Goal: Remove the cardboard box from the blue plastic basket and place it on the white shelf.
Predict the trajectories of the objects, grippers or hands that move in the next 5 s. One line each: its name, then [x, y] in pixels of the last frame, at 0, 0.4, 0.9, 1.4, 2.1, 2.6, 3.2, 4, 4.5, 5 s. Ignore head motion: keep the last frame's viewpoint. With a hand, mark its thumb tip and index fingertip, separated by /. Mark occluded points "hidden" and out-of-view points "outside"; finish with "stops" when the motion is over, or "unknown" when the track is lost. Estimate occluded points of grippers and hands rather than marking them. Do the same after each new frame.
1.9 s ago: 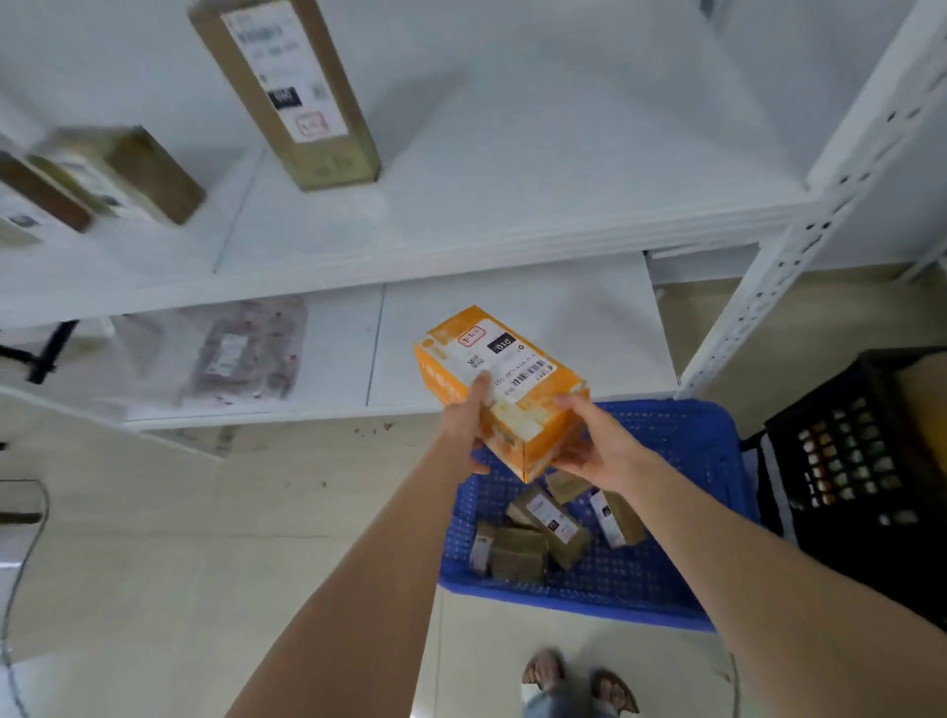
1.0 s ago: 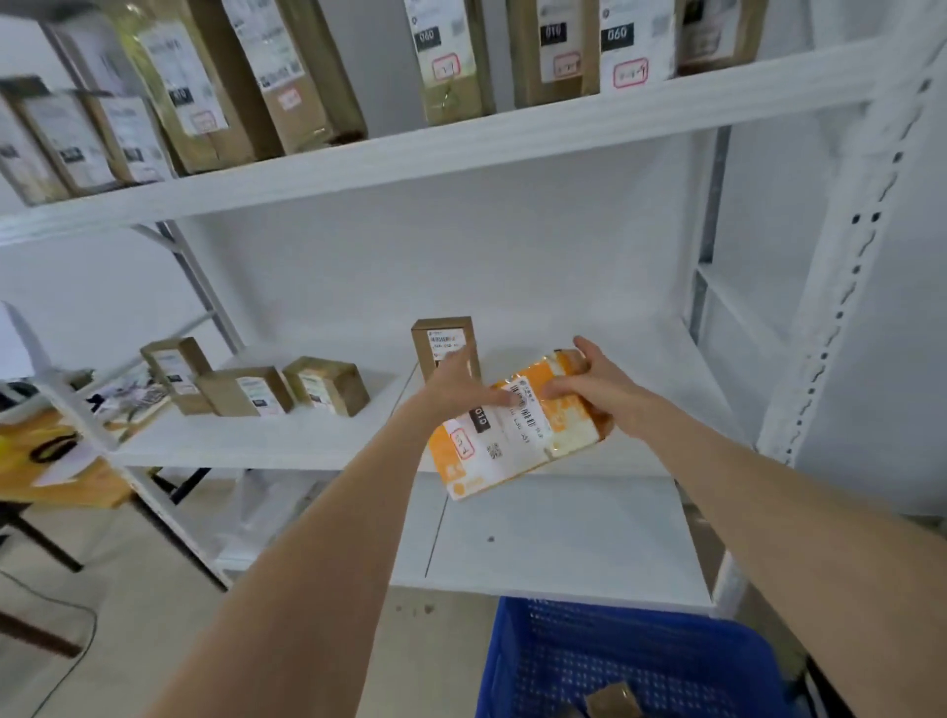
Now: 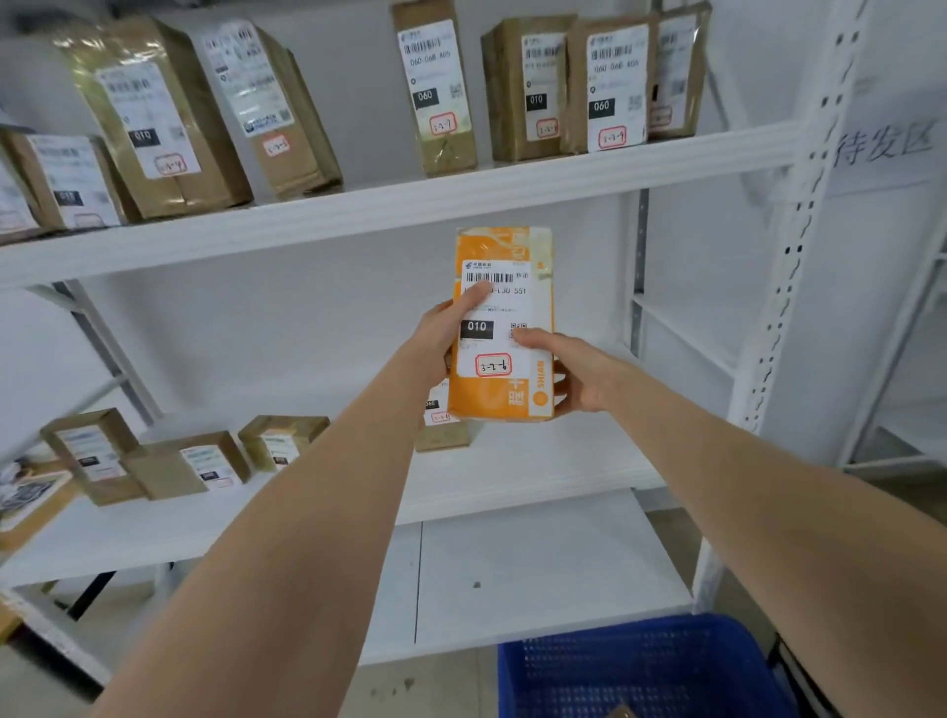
orange box with white label: [503, 324] [519, 268] [487, 213] [486, 174] [464, 110] [394, 14] outside [323, 80] stops
left hand: [494, 292]/[492, 308] [510, 248]/[497, 266] [466, 197]/[444, 209] [450, 167]/[426, 165] [418, 126]/[397, 120] [363, 77]/[346, 38] [281, 31]/outside [311, 141]/[290, 113] [292, 39]/outside [320, 79]/outside
right hand: [505, 341]/[512, 352] [524, 284]/[532, 284] [509, 270]/[517, 280] [517, 245]/[529, 238] [497, 188]/[520, 184] [439, 107]/[465, 105] [376, 37]/[390, 17] [371, 149]/[390, 120] [352, 106]/[366, 9] [347, 92]/outside

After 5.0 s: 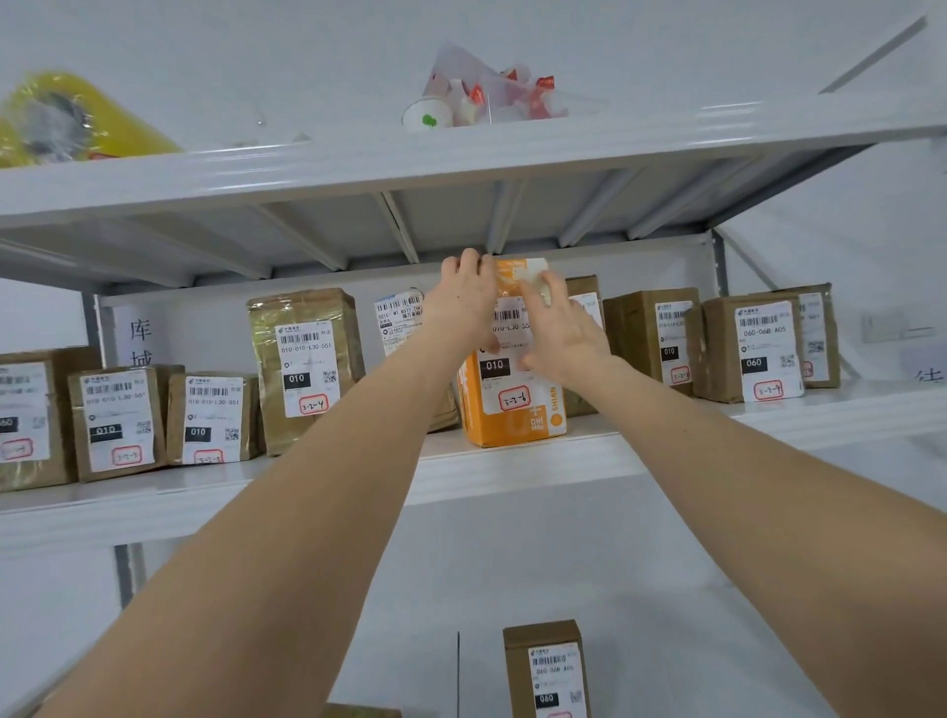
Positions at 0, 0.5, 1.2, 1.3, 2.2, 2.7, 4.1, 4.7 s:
orange box with white label: [511, 354] [505, 352] [500, 351] [501, 351] [503, 380] stops
left hand: [497, 345]/[485, 254] [483, 350]/[476, 272] [479, 349]/[474, 280] [477, 344]/[473, 279] [543, 477]/[548, 436] outside outside outside
right hand: [523, 356]/[524, 283] [518, 354]/[514, 298] [516, 359]/[508, 308] [519, 360]/[508, 310] [586, 481]/[573, 431] outside outside outside

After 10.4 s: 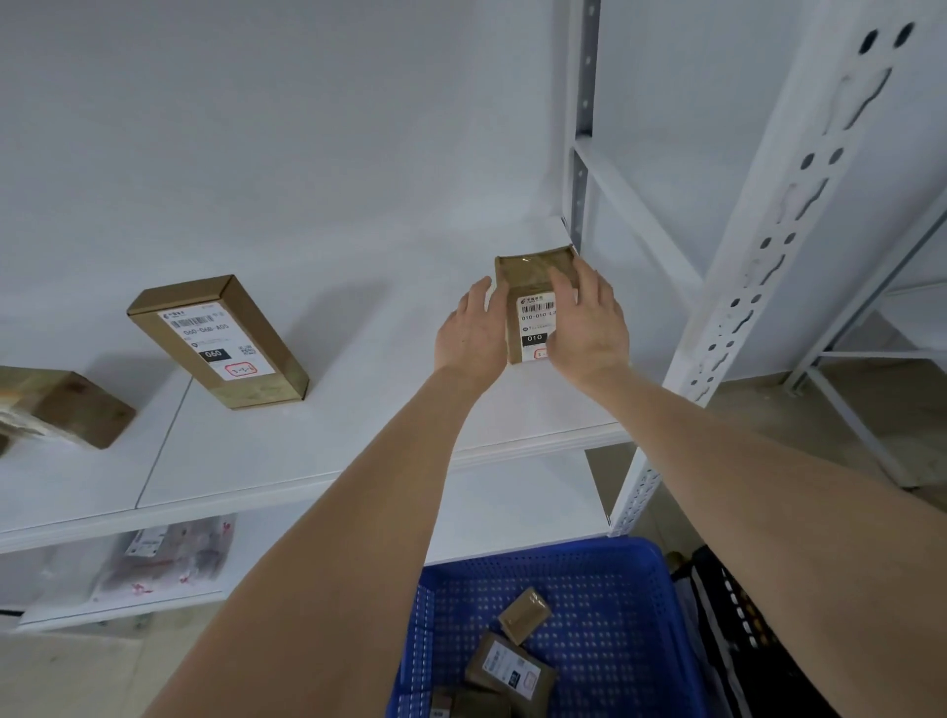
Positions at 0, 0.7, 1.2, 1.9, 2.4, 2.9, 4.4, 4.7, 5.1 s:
tall flat cardboard box with white label: [511, 674] [511, 674] [513, 681] [501, 636] [474, 569] [438, 484] [374, 444] stops
left hand: [487, 337]/[499, 279] [473, 622]/[473, 588] [480, 667]/[467, 653] [466, 617]/[455, 618] [419, 569]/[401, 553] [339, 487]/[322, 470] [275, 447]/[267, 407] [240, 437]/[244, 400] [242, 439]/[237, 390]
right hand: [554, 340]/[556, 269] [526, 613]/[526, 557] [521, 675]/[546, 675] [519, 646]/[528, 653] [508, 607]/[519, 614] [480, 546]/[490, 529] [385, 455]/[412, 434] [384, 521]/[415, 492] [430, 570]/[428, 545]

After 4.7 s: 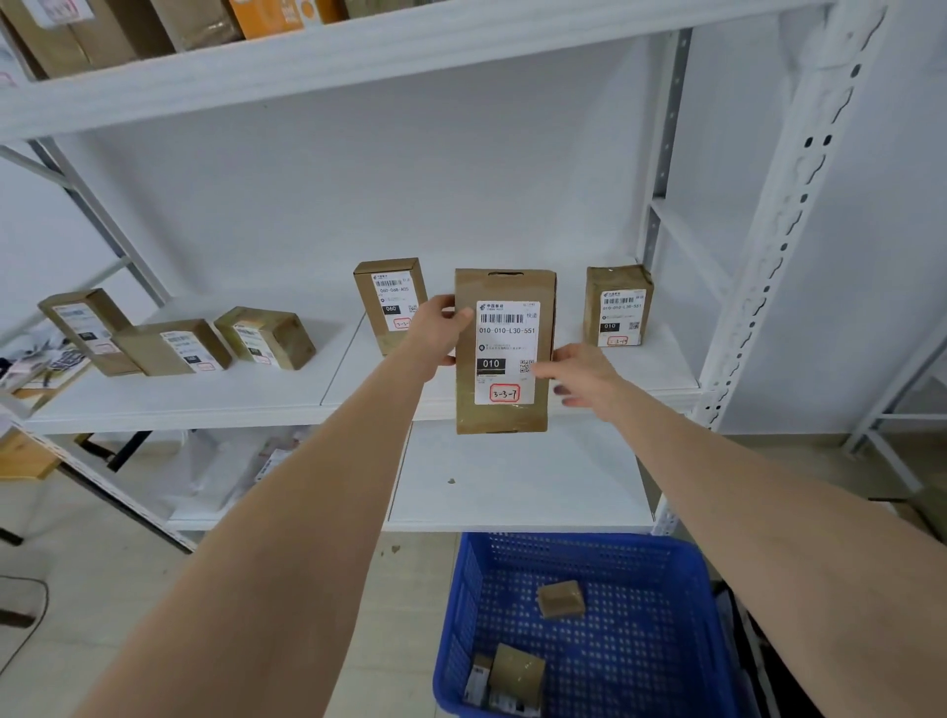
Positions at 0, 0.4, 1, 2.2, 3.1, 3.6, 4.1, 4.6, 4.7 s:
tall flat cardboard box with white label: [505, 351] [510, 351] [531, 337] [458, 324] [460, 341] [458, 340] [460, 320] [465, 301] [465, 301]
left hand: [465, 308]/[459, 299] [468, 308]/[459, 291] [496, 304]/[473, 274] [433, 325]/[423, 304] [444, 330]/[451, 281] [437, 331]/[455, 288] [442, 307]/[458, 271] [445, 286]/[460, 253] [447, 290]/[460, 255]
right hand: [527, 371]/[542, 364] [545, 411]/[543, 401] [555, 399]/[564, 388] [481, 364]/[490, 364] [469, 348]/[514, 316] [478, 326]/[473, 290] [482, 307]/[476, 275] [484, 286]/[477, 256] [484, 289]/[477, 257]

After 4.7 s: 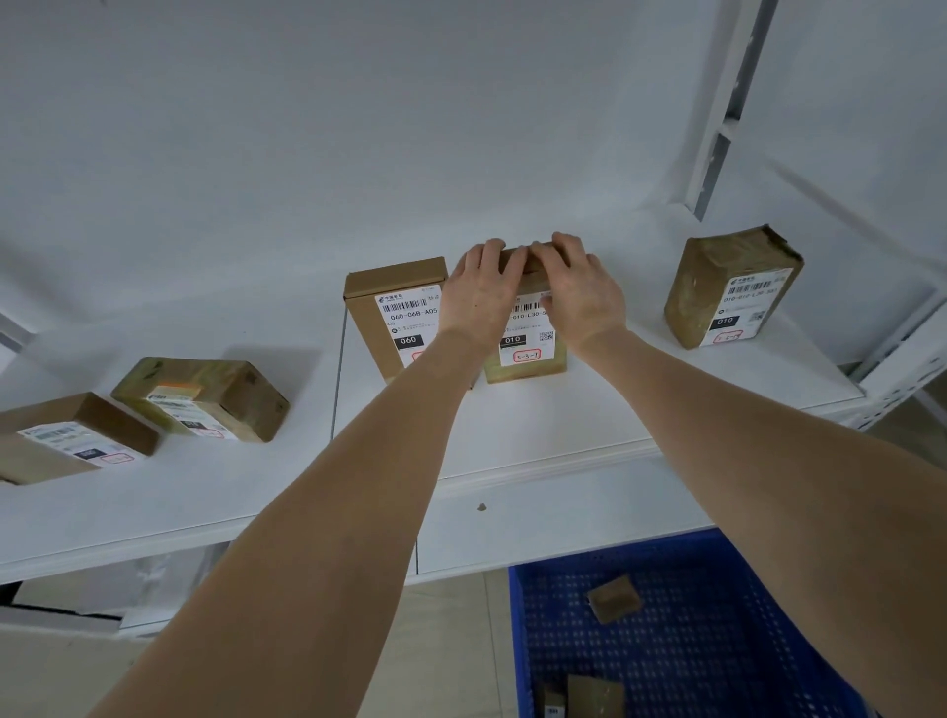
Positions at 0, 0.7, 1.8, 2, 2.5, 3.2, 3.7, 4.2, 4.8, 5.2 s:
taped cardboard box with yellow label: [596, 699] [596, 699] [596, 699] [596, 699] [597, 671] [688, 553] [772, 487] [795, 437] [758, 444] [746, 437]
left hand: [499, 303]/[514, 244] [488, 316]/[508, 264] [629, 646]/[614, 623] [609, 670]/[587, 651] [594, 647]/[576, 655] [662, 539]/[641, 531] [717, 458]/[727, 440] [757, 365]/[673, 364] [757, 403]/[681, 415] [712, 404]/[686, 410]
right hand: [559, 295]/[540, 244] [574, 320]/[570, 247] [672, 657]/[672, 624] [636, 678]/[652, 657] [608, 651]/[610, 660] [725, 517]/[710, 533] [819, 466]/[785, 467] [844, 443]/[828, 431] [769, 441]/[743, 436] [752, 430]/[741, 414]

